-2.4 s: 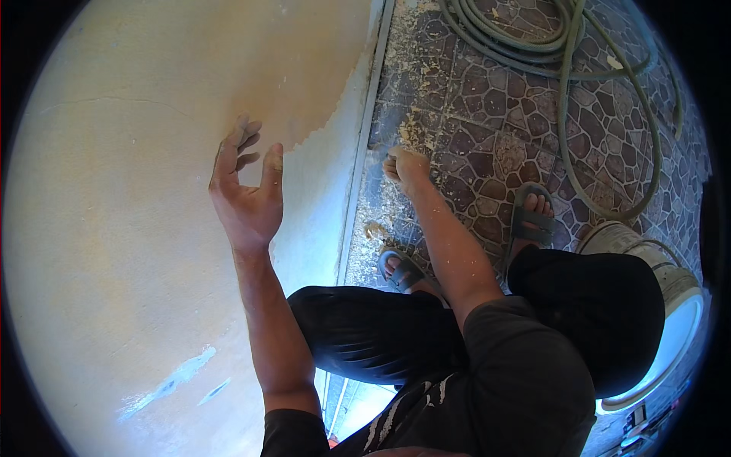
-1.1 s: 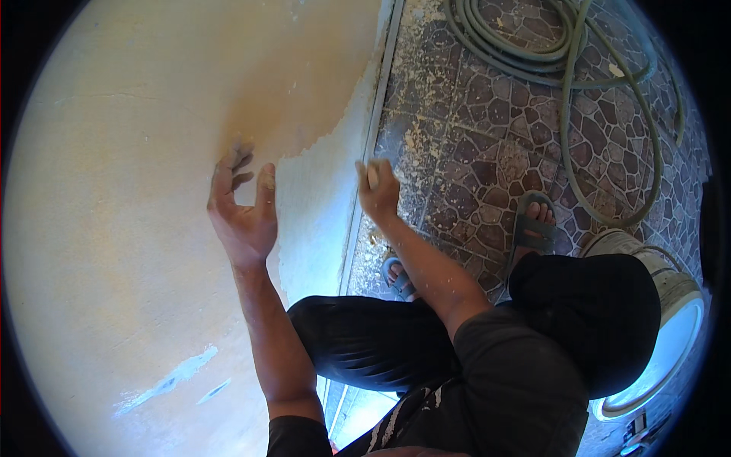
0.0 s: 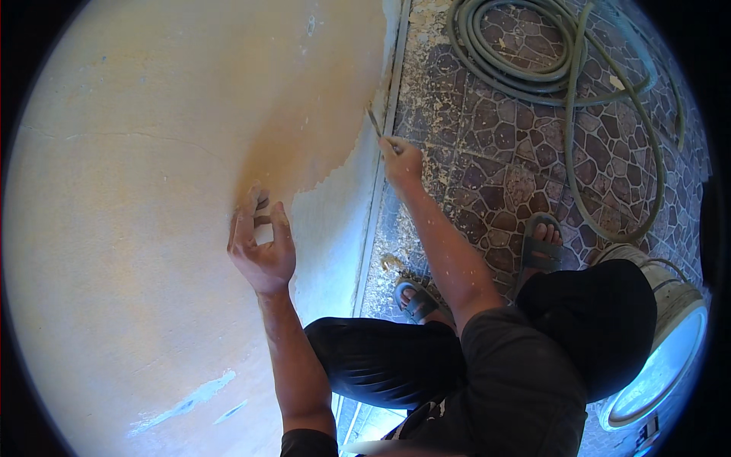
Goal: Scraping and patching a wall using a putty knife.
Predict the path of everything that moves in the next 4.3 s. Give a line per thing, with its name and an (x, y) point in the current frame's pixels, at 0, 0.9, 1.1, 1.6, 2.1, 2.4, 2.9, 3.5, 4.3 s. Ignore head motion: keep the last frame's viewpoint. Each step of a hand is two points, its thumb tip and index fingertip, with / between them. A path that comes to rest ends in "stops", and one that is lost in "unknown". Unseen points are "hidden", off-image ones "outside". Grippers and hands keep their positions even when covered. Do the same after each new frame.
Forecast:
putty knife with wooden handle: (380, 134) (384, 120) (383, 130) (369, 146) (376, 146) (378, 154) (377, 147) (374, 149) (376, 134)
left hand: (274, 206)/(258, 184) (265, 219)/(221, 192) (275, 214)/(233, 187) (230, 174)/(210, 155) (209, 169)/(175, 158) (229, 142)/(192, 132) (236, 143)/(198, 132) (241, 141)/(204, 126) (250, 135)/(226, 124)
right hand: (379, 141)/(381, 141) (374, 124)/(389, 97) (375, 140)/(382, 113) (370, 135)/(367, 135) (372, 128)/(373, 150) (369, 126)/(376, 150) (371, 119)/(376, 141) (367, 118)/(371, 140) (371, 109)/(369, 131)

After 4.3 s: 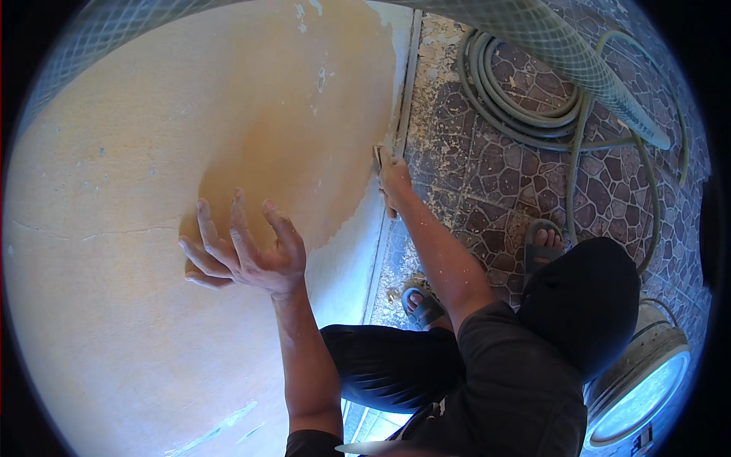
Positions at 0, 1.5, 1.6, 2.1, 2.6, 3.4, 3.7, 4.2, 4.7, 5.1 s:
putty knife with wooden handle: (382, 174) (382, 164) (384, 163) (400, 144) (402, 143) (393, 151) (391, 163) (397, 164) (397, 155) (396, 161)
left hand: (265, 203)/(240, 193) (265, 201)/(243, 191) (264, 200)/(243, 190) (267, 197)/(249, 188) (266, 200)/(251, 192) (268, 193)/(251, 184) (293, 179)/(274, 164) (320, 174)/(299, 144) (319, 168)/(301, 142) (319, 163)/(304, 140)
right hand: (377, 148)/(375, 170) (380, 170)/(379, 158) (382, 169)/(380, 152) (399, 152)/(397, 140) (398, 149)/(398, 131) (392, 159)/(393, 146) (392, 165)/(392, 151) (392, 166)/(400, 146) (395, 153)/(397, 147) (394, 161)/(394, 152)

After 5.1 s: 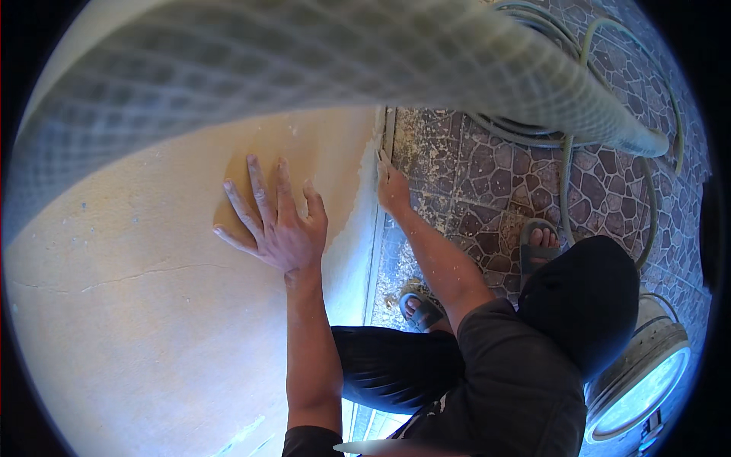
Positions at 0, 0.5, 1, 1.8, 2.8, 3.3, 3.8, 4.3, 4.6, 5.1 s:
putty knife with wooden handle: (384, 169) (377, 193) (384, 177) (381, 186) hidden hidden hidden hidden hidden (383, 121)
left hand: (303, 185)/(285, 164) (307, 187)/(289, 162) (307, 183)/(289, 157) (310, 181)/(293, 157) (312, 185)/(294, 173) (310, 186)/(293, 182) (318, 183)/(300, 172) (312, 183)/(291, 170) (322, 179)/(300, 167) (317, 187)/(298, 174)
right hand: (381, 169)/(381, 159) (375, 184)/(377, 172) (380, 182)/(380, 174) (382, 182)/(379, 178) (377, 164)/(380, 153) (377, 153)/(382, 135) (379, 164)/(381, 146) (377, 158)/(383, 139) (373, 144)/(378, 125) (395, 146)/(399, 127)

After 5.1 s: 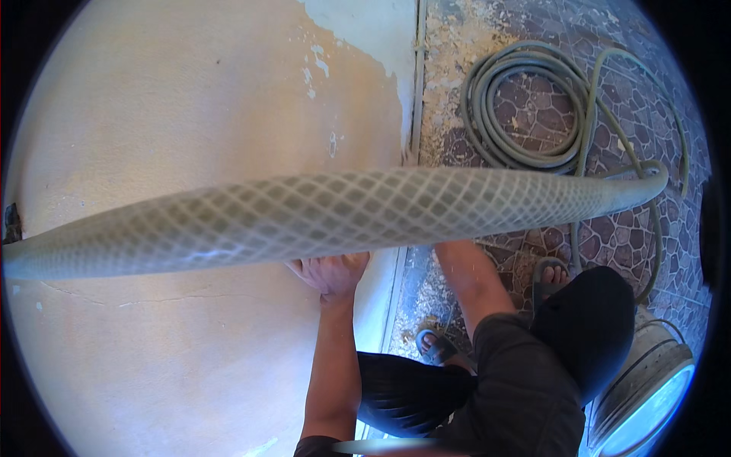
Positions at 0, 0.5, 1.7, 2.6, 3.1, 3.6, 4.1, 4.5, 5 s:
putty knife with wooden handle: (408, 161) (409, 167) (417, 155) (405, 222) (397, 199) (423, 192) (417, 221) (406, 228) (397, 223)
left hand: (348, 226)/(330, 212) (359, 222)/(337, 204) (361, 258)/(335, 224) (351, 265)/(320, 231) (326, 280)/(291, 254) (331, 273)/(297, 248) (336, 265)/(308, 236) (334, 279)/(302, 248) (328, 279)/(296, 251)
right hand: (419, 186)/(423, 168) (416, 181)/(420, 162) (415, 147)/(422, 134) (401, 221)/(405, 210) (388, 221)/(392, 197) (409, 213)/(412, 190) (406, 241)/(407, 216) (407, 248)/(404, 219) (391, 247)/(394, 219)

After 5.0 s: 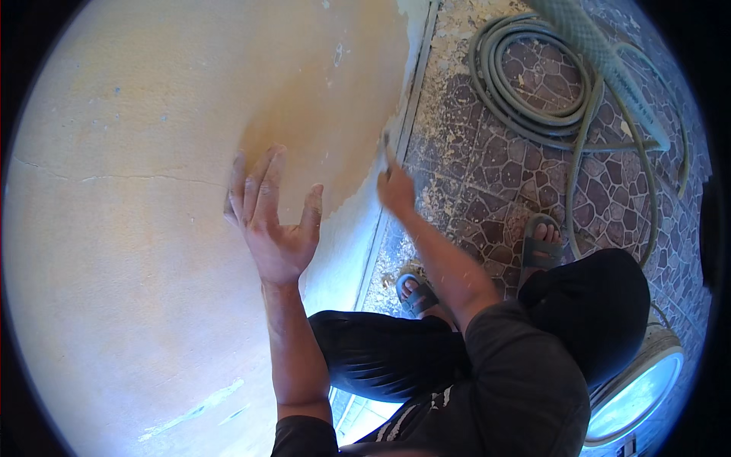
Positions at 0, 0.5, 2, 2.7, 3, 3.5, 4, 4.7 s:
putty knife with wooden handle: (387, 160) (383, 140) (374, 179) (390, 127) (380, 162) (392, 147) (392, 152) (387, 169)
left hand: (311, 188)/(282, 150) (316, 183)/(287, 145) (256, 190)/(235, 171) (262, 182)/(241, 163) (264, 178)/(244, 159) (266, 180)/(246, 160) (270, 180)/(249, 158) (267, 186)/(245, 165)
right hand: (378, 183)/(384, 156) (375, 159)/(380, 146) (373, 161)/(375, 187) (382, 127)/(389, 113) (372, 160)/(381, 145) (386, 141)/(385, 140) (386, 144)/(388, 144) (380, 149)/(376, 158)

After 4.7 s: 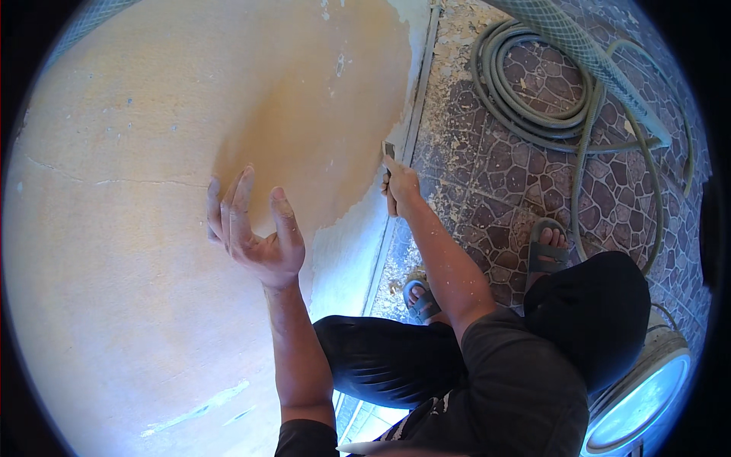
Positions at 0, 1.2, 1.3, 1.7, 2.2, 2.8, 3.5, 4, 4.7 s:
putty knife with wooden handle: (389, 177) (376, 205) (380, 200) (367, 221) (382, 202) (384, 191) (385, 190) (376, 212) (379, 209)
left hand: (269, 194)/(248, 174) (286, 189)/(262, 165) (289, 189)/(266, 164) (289, 190)/(267, 165) (298, 185)/(270, 157) (305, 181)/(275, 150) (317, 179)/(290, 149) stops
right hand: (382, 158)/(379, 166) (377, 170)/(379, 196) (377, 171)/(380, 197) (369, 182)/(372, 208) (380, 171)/(382, 196) (379, 162)/(382, 188) (383, 160)/(385, 187) (375, 174)/(377, 199) (373, 173)/(380, 200)

